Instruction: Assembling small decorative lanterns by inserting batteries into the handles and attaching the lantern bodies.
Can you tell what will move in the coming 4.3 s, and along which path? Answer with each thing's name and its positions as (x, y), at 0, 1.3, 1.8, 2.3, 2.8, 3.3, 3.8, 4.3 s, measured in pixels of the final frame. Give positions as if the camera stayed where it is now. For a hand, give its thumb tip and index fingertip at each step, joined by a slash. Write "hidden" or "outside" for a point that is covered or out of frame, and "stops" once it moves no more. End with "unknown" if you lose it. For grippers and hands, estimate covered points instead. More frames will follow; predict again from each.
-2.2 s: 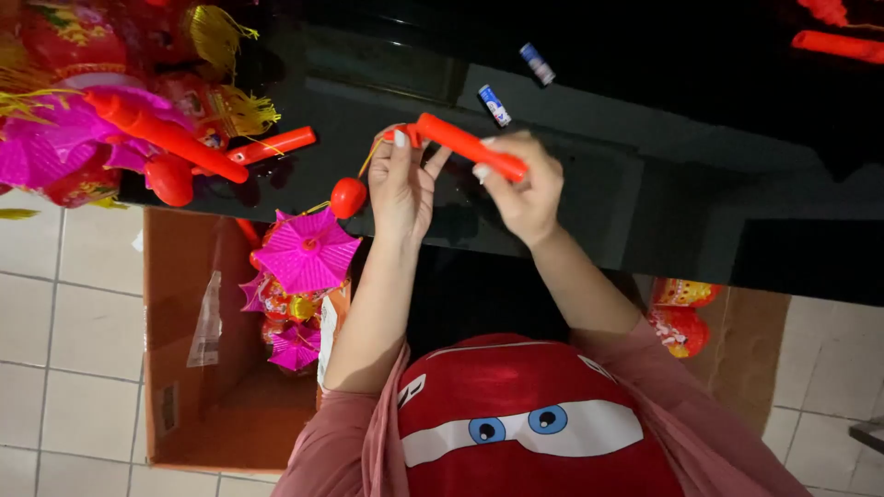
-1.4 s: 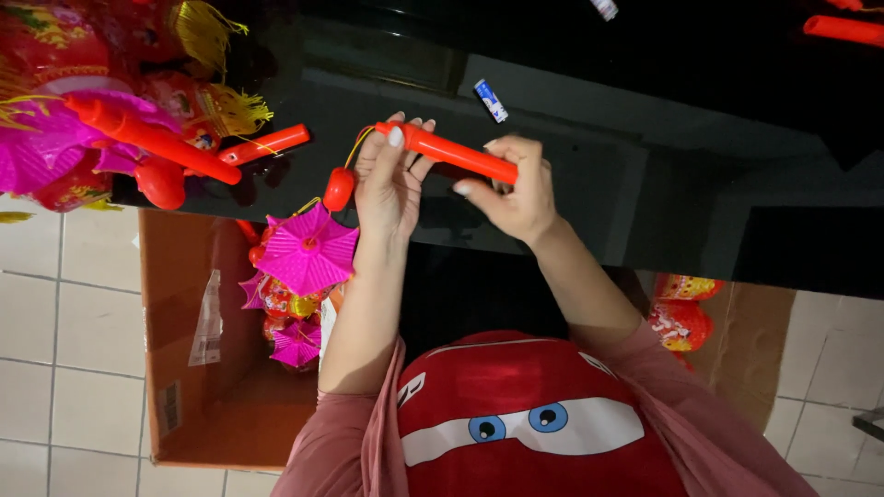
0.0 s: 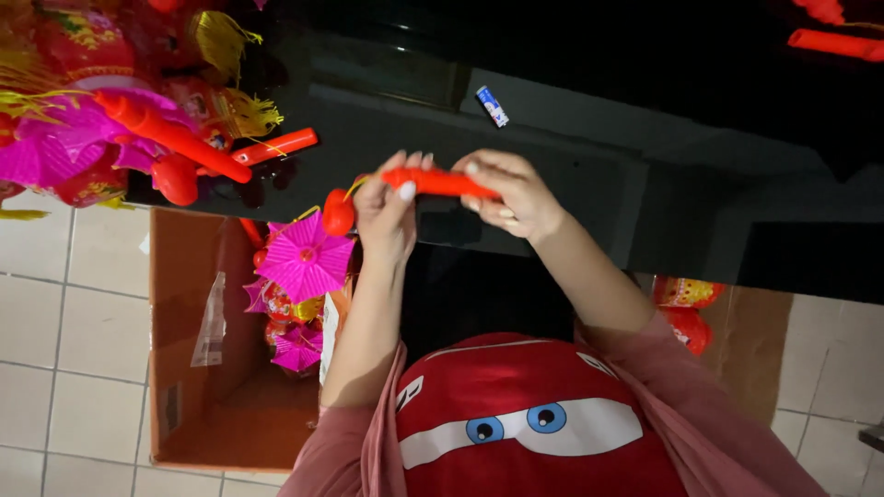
red lantern with pink roof: (305, 265) (287, 244) stops
red lantern with pink roof and yellow tassel: hidden outside outside outside (460, 6) (530, 17) (546, 36) (553, 38)
red plastic lantern handle: hidden outside outside outside (454, 46) (627, 47) stops
blue and white battery: (492, 106) outside outside outside (636, 12) hidden hidden hidden
left hand: (414, 184)/(397, 153) (349, 299)/(361, 276) outside outside (535, 27)/outside (550, 50)/(546, 11) (594, 87)/outside outside
right hand: (469, 165)/(457, 168) outside outside (608, 1)/outside (593, 41)/outside (544, 80)/(552, 41) (602, 56)/(584, 38) (609, 55)/(592, 36)

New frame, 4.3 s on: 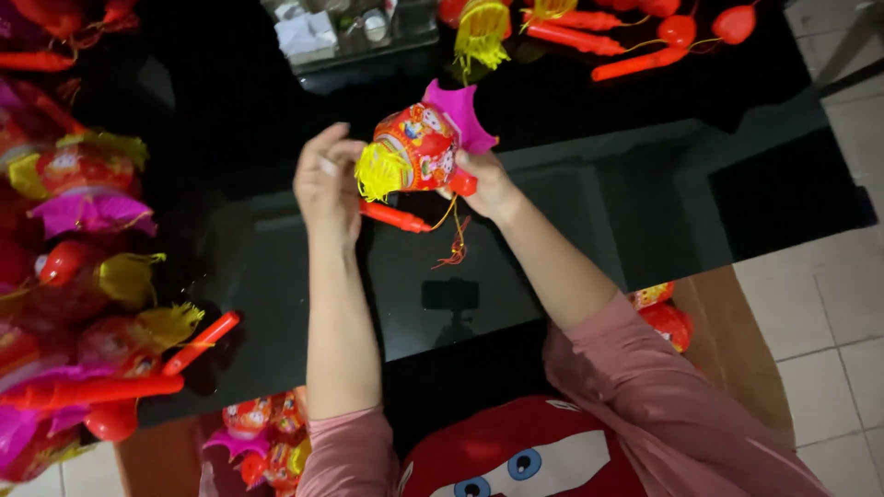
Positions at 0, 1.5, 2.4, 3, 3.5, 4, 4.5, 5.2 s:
red lantern with pink roof and yellow tassel: (417, 146) (442, 129) (442, 129) (447, 126) (452, 123) (424, 153) (411, 199) (355, 174)
red plastic lantern handle: (392, 215) (392, 215) (392, 215) (392, 215) (392, 215) (392, 215) (442, 208) (518, 198)
left hand: (329, 161)/(335, 127) (349, 145)/(355, 135) (374, 168)/(356, 127) (334, 148)/(332, 146) (373, 163)/(370, 150) (366, 190)/(371, 127) (395, 210)/(408, 176) (353, 214)/(338, 137)
right hand: (452, 155)/(435, 144) (470, 146)/(462, 100) (466, 146)/(458, 98) (473, 145)/(463, 104) (483, 142)/(465, 102) (456, 165)/(449, 119) (450, 215)/(426, 126) (602, 177)/(527, 91)

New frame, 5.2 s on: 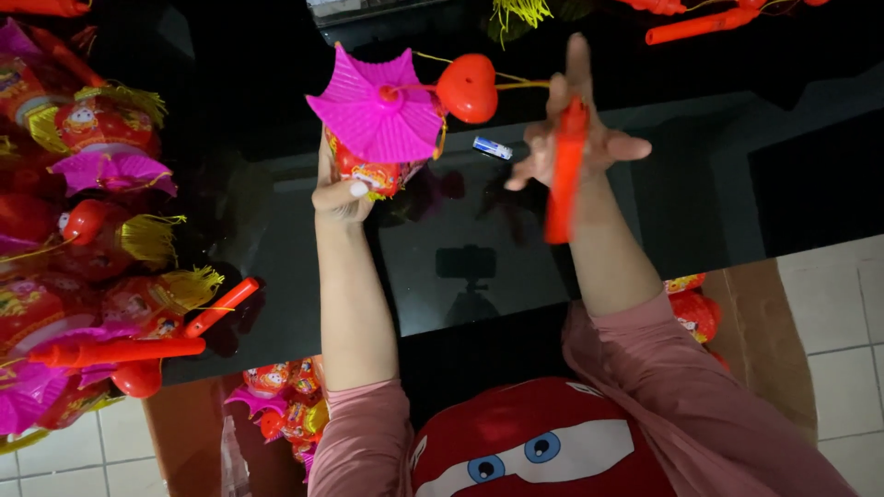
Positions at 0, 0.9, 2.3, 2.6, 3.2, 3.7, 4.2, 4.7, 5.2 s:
red lantern with pink roof and yellow tassel: (376, 135) (386, 120) (419, 100) (458, 74) (406, 88) (397, 111) (416, 119) (446, 75) (466, 53)
red plastic lantern handle: (566, 173) (519, 158) (475, 109) (491, 136) (462, 94) (506, 79) (492, 92) (507, 78) (521, 69)
left hand: (373, 180)/(360, 94) (396, 171)/(354, 86) (401, 162)/(385, 84) (366, 113)/(369, 98) (437, 149)/(380, 83) (401, 152)/(380, 93) (410, 160)/(388, 93) (374, 105)/(402, 89) (448, 148)/(453, 150)
right hand: (651, 150)/(576, 46) (475, 142)/(487, 151) (450, 149)/(453, 48) (478, 121)/(483, 42) (407, 140)/(446, 47) (472, 95)/(475, 52) (444, 126)/(448, 69) (473, 111)/(469, 36) (495, 85)/(494, 33)

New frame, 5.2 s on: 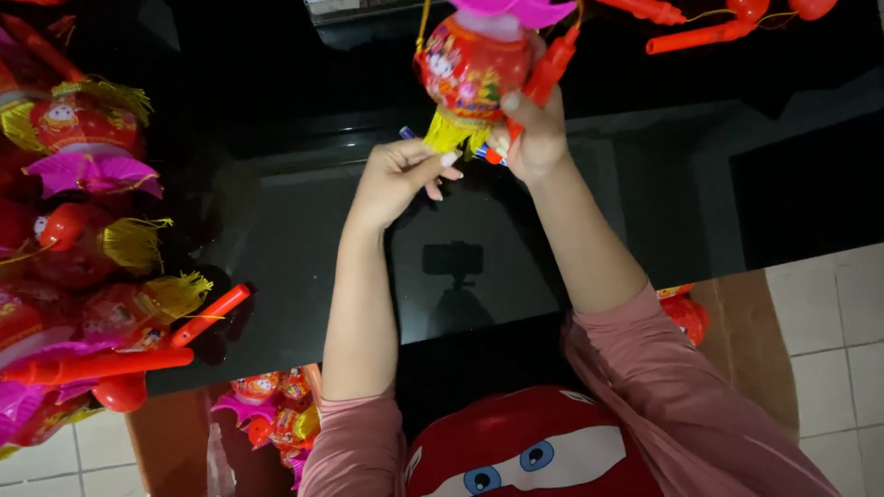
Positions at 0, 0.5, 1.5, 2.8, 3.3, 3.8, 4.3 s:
red lantern with pink roof and yellow tassel: (478, 65) (480, 66) (327, 169) (274, 169) stops
red plastic lantern handle: (539, 87) (542, 85) (455, 126) (423, 129) (418, 107) stops
left hand: (452, 158)/(457, 160) (410, 136)/(402, 126) (312, 159)/(292, 146) (395, 121)/(401, 95) (376, 114)/(379, 89) (368, 115)/(371, 91) (368, 115)/(372, 92)
right hand: (505, 97)/(505, 43) (522, 93)/(506, 54) (454, 116)/(443, 136) (440, 126)/(442, 159) (473, 99)/(457, 80) (465, 102)/(472, 137) (460, 116)/(463, 126)

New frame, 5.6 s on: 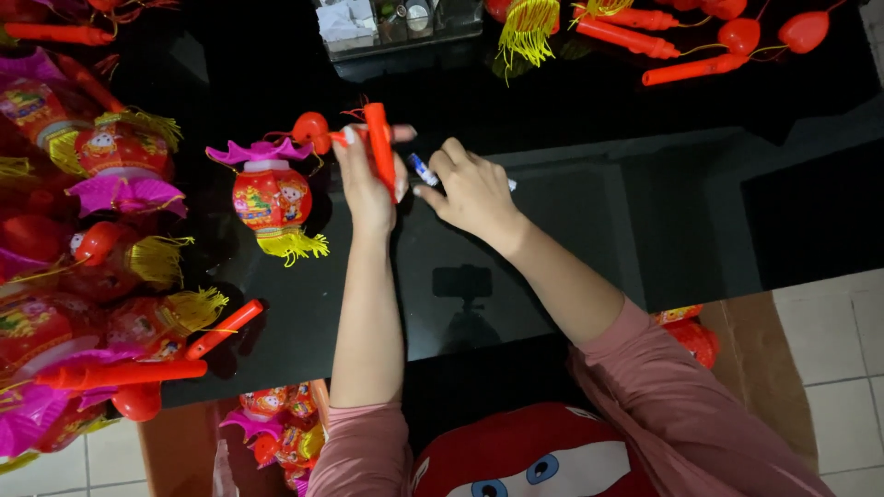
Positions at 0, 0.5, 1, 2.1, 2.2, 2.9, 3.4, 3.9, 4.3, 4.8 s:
red plastic lantern handle: (381, 149) (415, 162) (425, 166) (441, 168) (442, 167) (450, 143) (432, 153) (432, 147) (437, 149) (439, 152)
blue and white battery: (423, 168) (458, 111) (453, 142) hidden hidden hidden hidden hidden hidden hidden
blue and white battery: (508, 182) (508, 182) hidden (470, 133) (468, 135) (456, 95) hidden hidden hidden hidden
left hand: (343, 132)/(367, 130) (402, 134)/(400, 153) (414, 138)/(406, 163) (430, 138)/(427, 161) (430, 137)/(430, 157) (395, 131)/(406, 115) (403, 134)/(402, 127) (417, 138)/(412, 120) stops
right hand: (421, 189)/(437, 173) (471, 118)/(473, 102) (461, 137)/(454, 122) (473, 130)/(480, 115) (467, 139)/(473, 125) (449, 131)/(440, 117) (439, 153)/(423, 140) (441, 151)/(430, 132) (437, 156)/(445, 137) (436, 158)/(437, 138)

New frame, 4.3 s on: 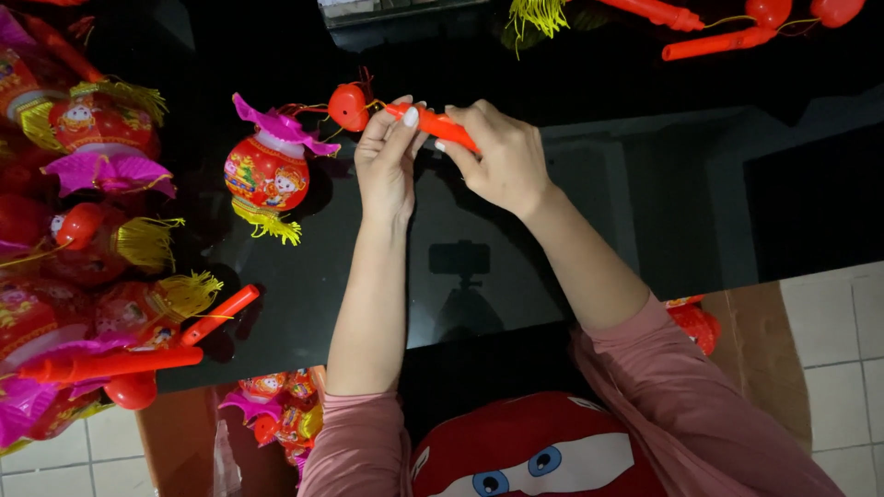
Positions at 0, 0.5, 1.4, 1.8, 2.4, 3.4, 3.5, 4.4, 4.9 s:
red lantern with pink roof and yellow tassel: (267, 173) (267, 173) (267, 173) (267, 173) (267, 173) (267, 173) (267, 173) (435, 134) (432, 137)
red plastic lantern handle: (442, 128) (444, 133) (443, 135) (438, 133) (447, 134) (452, 150) (463, 125) (485, 123) (490, 131)
left hand: (413, 114)/(409, 99) (415, 116)/(411, 98) (416, 122)/(415, 97) (415, 119)/(411, 93) (417, 124)/(409, 95) (424, 141)/(416, 107) (388, 132)/(380, 119) (413, 161)/(423, 128) (423, 198)/(436, 135)
right hand: (442, 137)/(451, 116) (441, 139)/(442, 117) (436, 163)/(450, 124) (442, 164)/(448, 103) (439, 146)/(441, 114) (451, 148)/(435, 142) (461, 138)/(453, 115) (490, 105)/(466, 105) (500, 120)/(474, 131)

